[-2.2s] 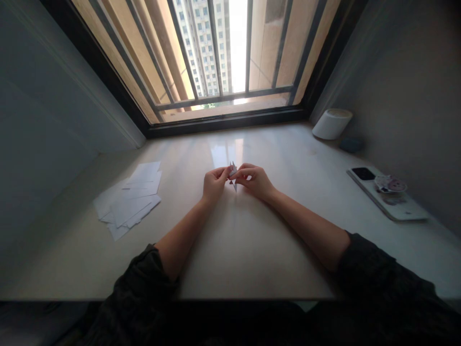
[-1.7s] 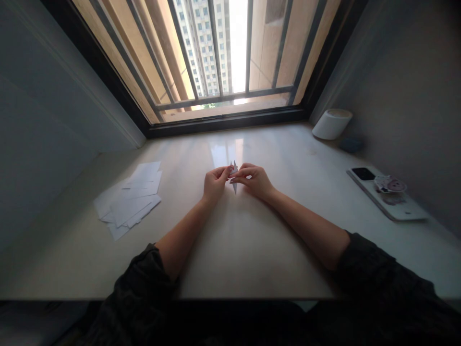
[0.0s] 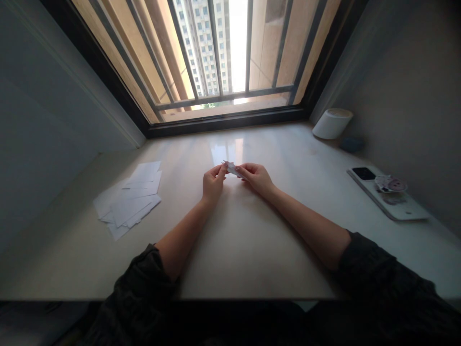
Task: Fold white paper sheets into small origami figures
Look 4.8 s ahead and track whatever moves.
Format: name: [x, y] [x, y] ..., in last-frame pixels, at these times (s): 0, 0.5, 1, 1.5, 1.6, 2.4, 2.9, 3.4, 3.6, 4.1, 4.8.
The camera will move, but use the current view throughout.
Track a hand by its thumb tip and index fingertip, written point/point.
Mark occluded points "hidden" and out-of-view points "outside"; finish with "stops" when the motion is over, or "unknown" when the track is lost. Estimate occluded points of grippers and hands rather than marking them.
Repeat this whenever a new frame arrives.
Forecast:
right hand: [236, 167]/[236, 173] [236, 167]/[238, 176] [233, 171]/[234, 177] [236, 169]/[237, 173] [238, 167]/[238, 167] [236, 178]/[226, 165] [235, 176]/[232, 172] [234, 171]/[235, 172] [235, 169]/[235, 169] [237, 168]/[238, 168] [235, 171]/[236, 164]

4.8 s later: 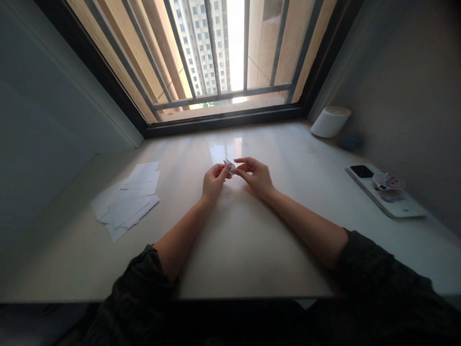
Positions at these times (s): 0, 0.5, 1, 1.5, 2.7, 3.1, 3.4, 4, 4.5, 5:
left hand: [231, 165]/[231, 170] [232, 166]/[231, 170] [231, 166]/[231, 170] [228, 164]/[231, 171] [230, 165]/[231, 166] [227, 163]/[231, 164] [227, 163]/[231, 165] [238, 172]/[229, 156] [237, 171]/[234, 164] [234, 170]/[234, 167]

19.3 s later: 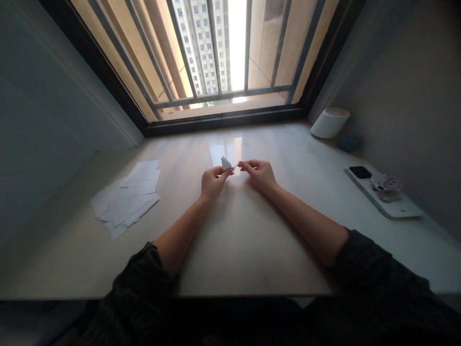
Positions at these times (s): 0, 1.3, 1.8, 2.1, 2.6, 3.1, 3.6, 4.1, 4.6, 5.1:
white paper origami crane: [226, 164] [229, 165] [228, 164] [229, 165] [231, 160] [231, 160] [237, 163] [234, 168] [235, 169] [237, 166]
left hand: [233, 169]/[233, 170] [236, 171]/[236, 173] [235, 170]/[235, 172] [236, 171]/[235, 173] [233, 167]/[234, 170] [230, 165]/[230, 168] [228, 164]/[230, 167] [230, 165]/[231, 164] [230, 165]/[231, 167] [226, 163]/[227, 165]
right hand: [240, 162]/[238, 166] [241, 161]/[241, 165] [241, 162]/[241, 164] [240, 162]/[241, 166] [244, 159]/[243, 162] [240, 162]/[243, 157] [235, 168]/[236, 170] [232, 173]/[234, 174] [231, 175]/[233, 176] [233, 169]/[235, 173]

